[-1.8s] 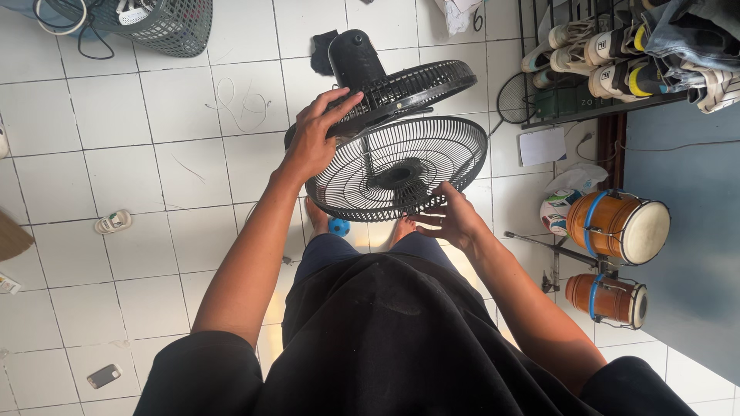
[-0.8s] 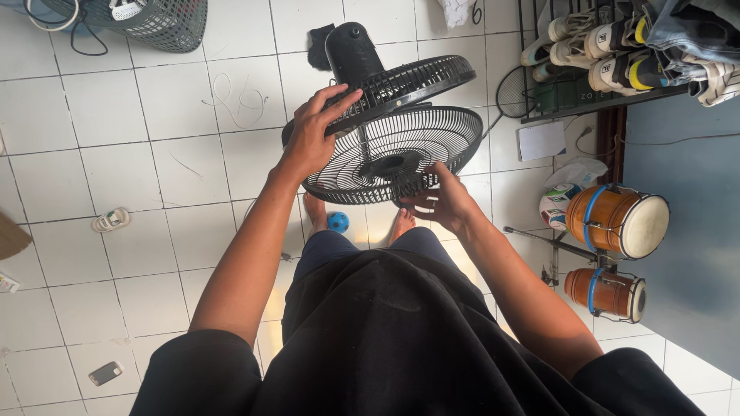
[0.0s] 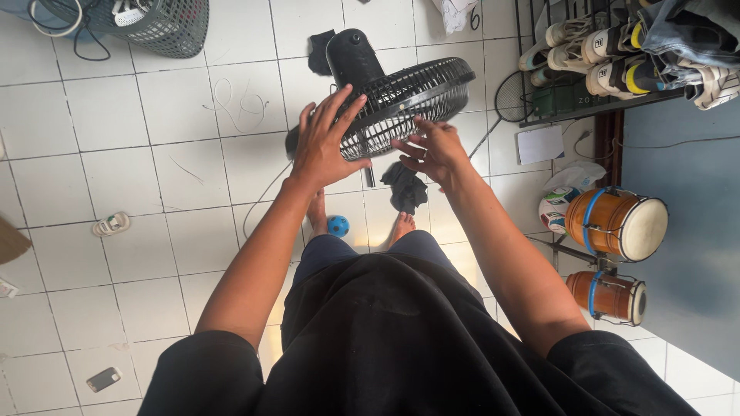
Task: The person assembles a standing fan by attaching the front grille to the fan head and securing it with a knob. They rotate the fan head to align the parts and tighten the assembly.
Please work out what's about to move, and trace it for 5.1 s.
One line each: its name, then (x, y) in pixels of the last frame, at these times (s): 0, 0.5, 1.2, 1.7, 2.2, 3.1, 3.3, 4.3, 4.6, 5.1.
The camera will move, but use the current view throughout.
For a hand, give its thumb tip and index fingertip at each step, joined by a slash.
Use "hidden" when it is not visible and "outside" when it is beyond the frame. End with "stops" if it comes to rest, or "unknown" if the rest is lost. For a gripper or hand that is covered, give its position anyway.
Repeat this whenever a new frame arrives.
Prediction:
black front fan grille: (391, 125) (416, 183) (404, 176) (381, 177) (379, 152) (389, 151) (392, 153) (386, 151) stops
black standing fan with rear grille: (377, 90) (401, 83) (398, 84) (379, 90) (365, 97) stops
left hand: (367, 167)/(364, 98) (344, 131)/(363, 93) (333, 116)/(364, 83) (342, 133)/(356, 87) (366, 171)/(344, 151) (367, 174)/(356, 167) (372, 183)/(362, 176) (365, 183)/(355, 176) (365, 180)/(355, 173) (363, 174)/(352, 167)
right hand: (416, 117)/(417, 123) (414, 178)/(413, 166) (426, 213)/(434, 181) (431, 210)/(432, 182) (430, 167)/(431, 127) (447, 172)/(465, 136) (451, 176)/(467, 141) (445, 170)/(455, 137) (443, 170)/(455, 136) (441, 163)/(450, 123)

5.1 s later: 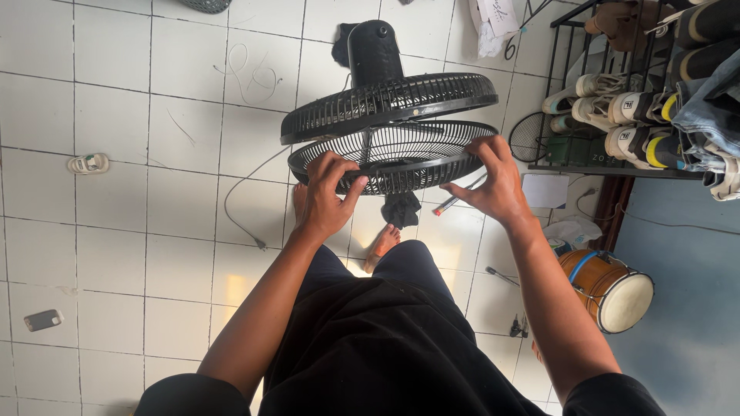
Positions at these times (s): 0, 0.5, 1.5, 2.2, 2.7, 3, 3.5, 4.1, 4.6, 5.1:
black front fan grille: (393, 157) (392, 157) hidden (418, 193) (388, 198) (372, 191) (369, 186) (373, 183) (367, 172) (367, 172)
left hand: (366, 179)/(357, 169) (362, 156)/(357, 154) (393, 208)/(386, 194) (383, 204)/(393, 168) (372, 226)/(368, 202) (366, 229)/(360, 207) (367, 226)/(359, 205) (369, 224)/(360, 202) (362, 196)/(345, 168) (360, 204)/(344, 180)
right hand: (447, 187)/(467, 149) (435, 166)/(447, 121) (455, 175)/(469, 168) (415, 217)/(419, 214) (404, 232)/(415, 206) (401, 228)/(410, 205) (402, 218)/(407, 198) (404, 218)/(406, 193) (394, 188)/(405, 153) (398, 195)/(405, 168)

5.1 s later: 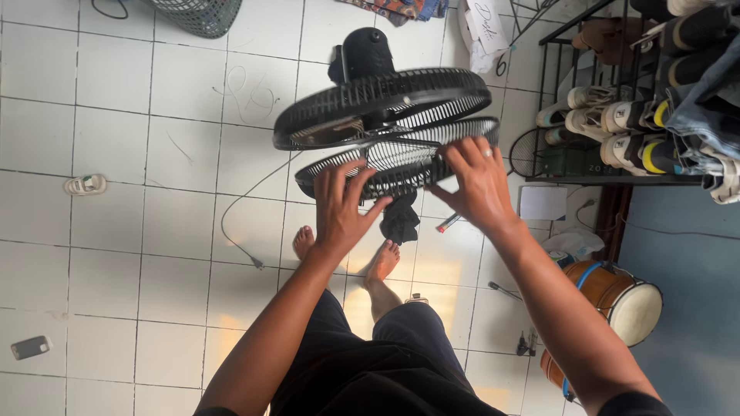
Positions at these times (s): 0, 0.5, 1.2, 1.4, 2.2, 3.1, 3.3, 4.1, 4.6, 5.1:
black front fan grille: (397, 161) (397, 169) (393, 164) (393, 164) (393, 164) (388, 159) (387, 154) (381, 140) (380, 131) (390, 120)
left hand: (387, 199)/(371, 169) (351, 215)/(312, 180) (347, 213)/(309, 183) (347, 214)/(309, 183) (348, 213)/(311, 184) (340, 206)/(302, 175) (338, 199)/(296, 161) (336, 181)/(283, 150) (346, 177)/(299, 136) (383, 165)/(383, 76)
right hand: (432, 188)/(442, 155) (438, 203)/(448, 173) (439, 199)/(446, 169) (440, 199)/(446, 169) (440, 199)/(448, 170) (431, 194)/(441, 162) (427, 184)/(437, 150) (416, 156)/(429, 113) (416, 150)/(435, 104) (420, 145)/(433, 97)

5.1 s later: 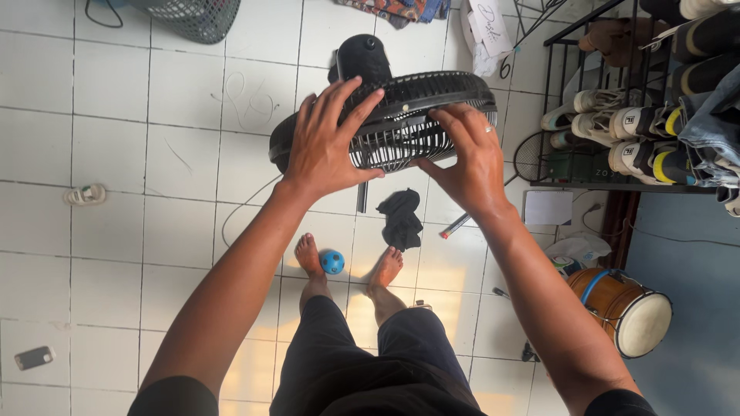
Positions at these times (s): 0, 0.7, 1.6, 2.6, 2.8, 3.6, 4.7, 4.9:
black front fan grille: (387, 138) (383, 135) (379, 134) (376, 133) (375, 132) (367, 127) (367, 129) (363, 134)
black standing fan with rear grille: (379, 102) (377, 94) (371, 91) (366, 92) (365, 90) (362, 82) (360, 78) (356, 83)
left hand: (380, 182)/(380, 93) (383, 175)/(398, 114) (384, 174)/(393, 112) (381, 169)/(383, 107) (381, 168)/(381, 106) (375, 160)/(372, 102) (346, 159)/(275, 121) (274, 165)/(277, 163)
right hand: (419, 162)/(432, 115) (418, 157)/(431, 107) (416, 158)/(431, 103) (412, 153)/(426, 97) (411, 154)/(426, 93) (421, 160)/(432, 61) (408, 157)/(443, 64) (406, 161)/(440, 66)

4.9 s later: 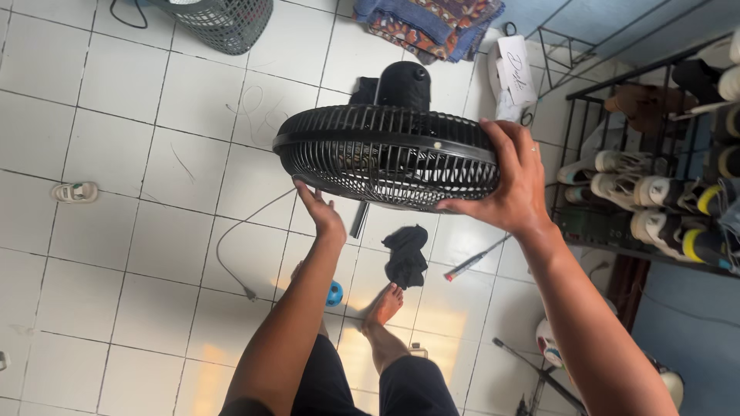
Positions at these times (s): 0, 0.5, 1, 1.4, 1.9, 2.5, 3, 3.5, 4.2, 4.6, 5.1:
black front fan grille: (390, 171) (389, 169) (391, 157) (385, 169) (380, 164) (377, 165) (374, 161) (381, 167) stops
black standing fan with rear grille: (395, 124) (391, 118) (396, 104) (395, 107) (392, 110) (389, 111) (386, 107) (390, 111) stops
left hand: (292, 187)/(294, 183) (282, 158)/(305, 139) (274, 144)/(298, 122) (268, 158)/(291, 135) (268, 153)/(298, 141) (271, 151)/(298, 134) (273, 150)/(300, 135) (273, 154)/(298, 141) (277, 146)/(300, 135) (282, 143)/(307, 137) (278, 148)/(305, 139)
right hand: (435, 208)/(485, 120) (432, 203)/(482, 116) (433, 202)/(493, 114) (436, 200)/(492, 111) (422, 207)/(480, 122) (413, 204)/(468, 121) (409, 205)/(463, 119) (420, 211)/(473, 119) (406, 208)/(452, 117) (416, 210)/(451, 124) (414, 211)/(457, 121)

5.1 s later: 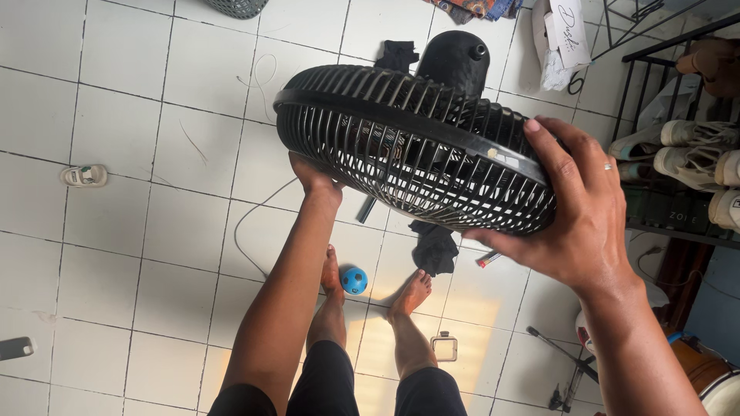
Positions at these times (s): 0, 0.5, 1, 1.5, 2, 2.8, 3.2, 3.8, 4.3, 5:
black front fan grille: (413, 169) (419, 166) (426, 170) (428, 173) (440, 171) (434, 178) (440, 173) (495, 182) (513, 195) (467, 180)
black standing fan with rear grille: (425, 102) (431, 100) (429, 103) (436, 101) (450, 102) (444, 105) (466, 108) (515, 127) (536, 138) (513, 105)
left hand: (295, 140)/(324, 127) (307, 156)/(322, 147) (302, 142)/(324, 130) (278, 135)/(294, 119) (268, 70)/(313, 69) (284, 135)/(303, 115) (487, 241)/(599, 115) (483, 216)/(563, 110) (504, 226)/(584, 119) (476, 203)/(558, 81)
right hand: (463, 234)/(531, 123) (467, 228)/(533, 127) (467, 221)/(532, 116) (481, 226)/(559, 127) (487, 233)/(566, 132) (491, 229)/(571, 139) (478, 224)/(577, 118) (607, 212)/(575, 162) (608, 203)/(552, 168) (570, 196)/(516, 155)

